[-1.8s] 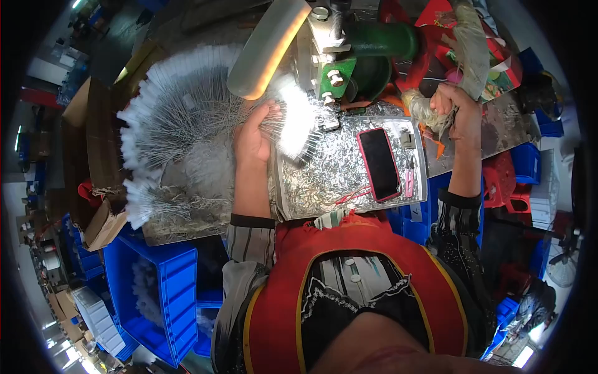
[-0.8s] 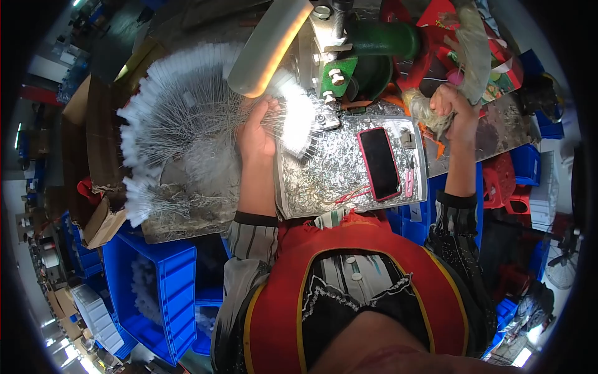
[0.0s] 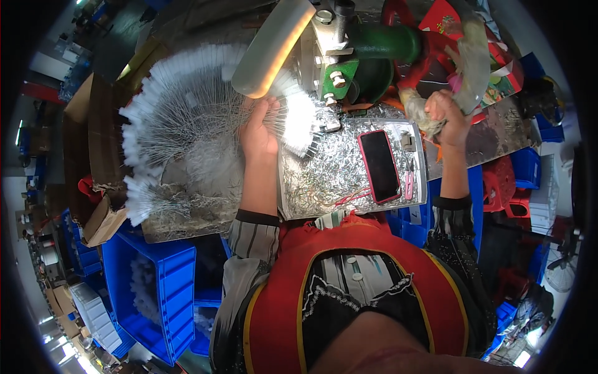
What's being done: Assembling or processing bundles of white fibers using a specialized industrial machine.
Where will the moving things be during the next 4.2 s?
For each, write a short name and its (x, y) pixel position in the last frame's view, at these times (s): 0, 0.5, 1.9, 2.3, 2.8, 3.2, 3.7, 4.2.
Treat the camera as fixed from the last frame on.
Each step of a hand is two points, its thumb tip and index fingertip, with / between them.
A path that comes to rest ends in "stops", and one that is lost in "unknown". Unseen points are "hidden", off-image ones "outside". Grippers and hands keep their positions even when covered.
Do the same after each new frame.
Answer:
left hand: (265, 102)/(257, 94) (277, 110)/(267, 97) (268, 105)/(260, 97) (268, 102)/(261, 96) (267, 106)/(258, 97) (270, 102)/(268, 99) (275, 108)/(263, 97) (272, 105)/(261, 98)
right hand: (441, 97)/(442, 111) (440, 92)/(441, 103) (442, 91)/(443, 103) (431, 99)/(430, 107) (441, 92)/(440, 100) (444, 90)/(445, 102) (441, 90)/(441, 100) (443, 91)/(449, 110)

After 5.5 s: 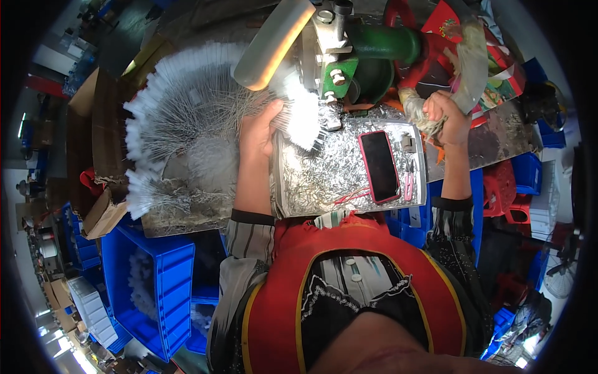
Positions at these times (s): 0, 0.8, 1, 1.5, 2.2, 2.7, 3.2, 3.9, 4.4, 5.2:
red press handwheel with cloth-wrapped handle: (471, 78) (475, 64) (476, 64) (474, 68) (473, 78) (474, 70) (473, 74) (475, 63) (475, 68) (474, 73)
left hand: (281, 103)/(276, 96) (273, 98)/(262, 95) (273, 97)/(262, 93) (272, 99)/(259, 93) (271, 99)/(260, 94) (271, 100)/(261, 96) (270, 104)/(262, 97) (269, 102)/(260, 100) (271, 102)/(261, 98) (272, 97)/(265, 94)
right hand: (438, 95)/(442, 115) (449, 81)/(457, 101) (449, 81)/(457, 101) (447, 88)/(451, 103) (436, 98)/(437, 113) (446, 89)/(448, 104) (440, 95)/(442, 111) (449, 82)/(455, 100) (448, 90)/(451, 105) (445, 89)/(445, 103)

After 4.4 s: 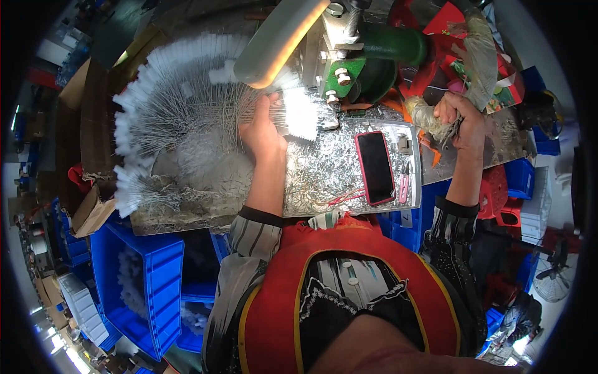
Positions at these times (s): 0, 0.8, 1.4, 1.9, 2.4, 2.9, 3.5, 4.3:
red press handwheel with cloth-wrapped handle: (480, 75) (479, 80) (473, 88) (476, 82) (477, 81) (479, 78) (474, 89) (476, 87)
left hand: (265, 98)/(256, 94) (267, 93)/(260, 90) (263, 93)/(257, 90) (266, 99)/(256, 89) (264, 98)/(250, 92) (270, 93)/(255, 86) (272, 89)/(256, 84) (273, 89)/(261, 82)
right hand: (451, 94)/(452, 111) (449, 94)/(448, 108) (426, 98)/(426, 116) (442, 97)/(444, 111) (442, 97)/(444, 112) (447, 95)/(446, 109) (432, 102)/(432, 117) (432, 102)/(432, 115)

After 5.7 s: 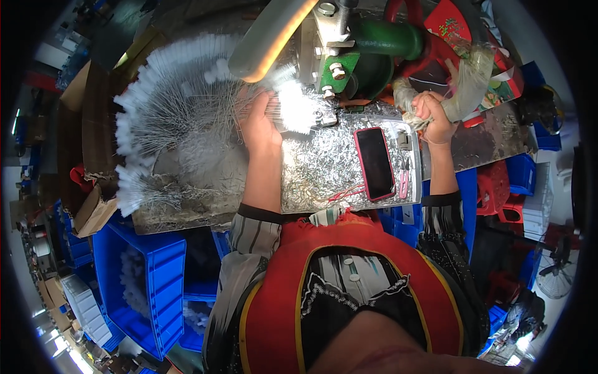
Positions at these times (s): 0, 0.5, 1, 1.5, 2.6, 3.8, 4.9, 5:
right hand: (431, 96)/(432, 113) (446, 86)/(450, 108) (429, 95)/(430, 111) (441, 91)/(440, 102) (440, 91)/(440, 105) stops

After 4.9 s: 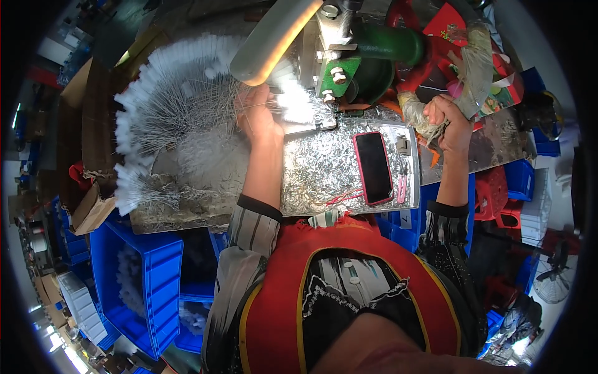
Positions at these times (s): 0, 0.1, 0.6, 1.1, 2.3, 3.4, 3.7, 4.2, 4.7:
left hand: (267, 88)/(252, 82) (263, 91)/(250, 85) (258, 95)/(250, 92) (261, 93)/(250, 87) (265, 90)/(252, 86) (253, 97)/(252, 96) (256, 97)/(257, 97) (262, 100)/(258, 97) (254, 98)/(251, 94)
right hand: (439, 99)/(441, 114) (439, 98)/(441, 113) (439, 97)/(442, 111) (440, 98)/(442, 113) (445, 93)/(445, 108) (441, 95)/(442, 109) (441, 95)/(442, 108) (441, 95)/(439, 102) (440, 96)/(438, 103)

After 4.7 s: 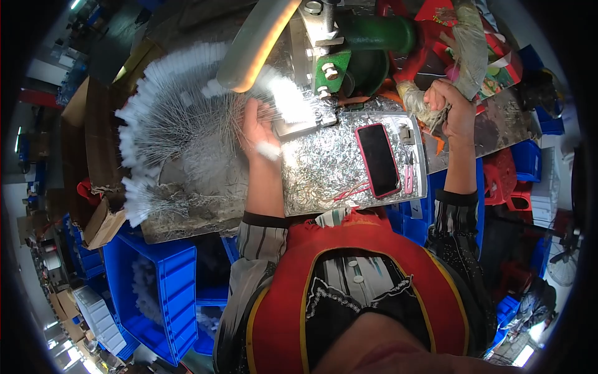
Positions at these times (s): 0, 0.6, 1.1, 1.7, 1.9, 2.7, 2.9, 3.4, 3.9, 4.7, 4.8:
left hand: (254, 101)/(250, 97) (261, 100)/(254, 95) (259, 105)/(253, 98) (261, 107)/(256, 101) (260, 106)/(253, 98) (269, 105)/(253, 97) (263, 103)/(247, 97) (261, 98)/(258, 97) (251, 102)/(260, 102) (260, 98)/(249, 94) (260, 98)/(250, 94)

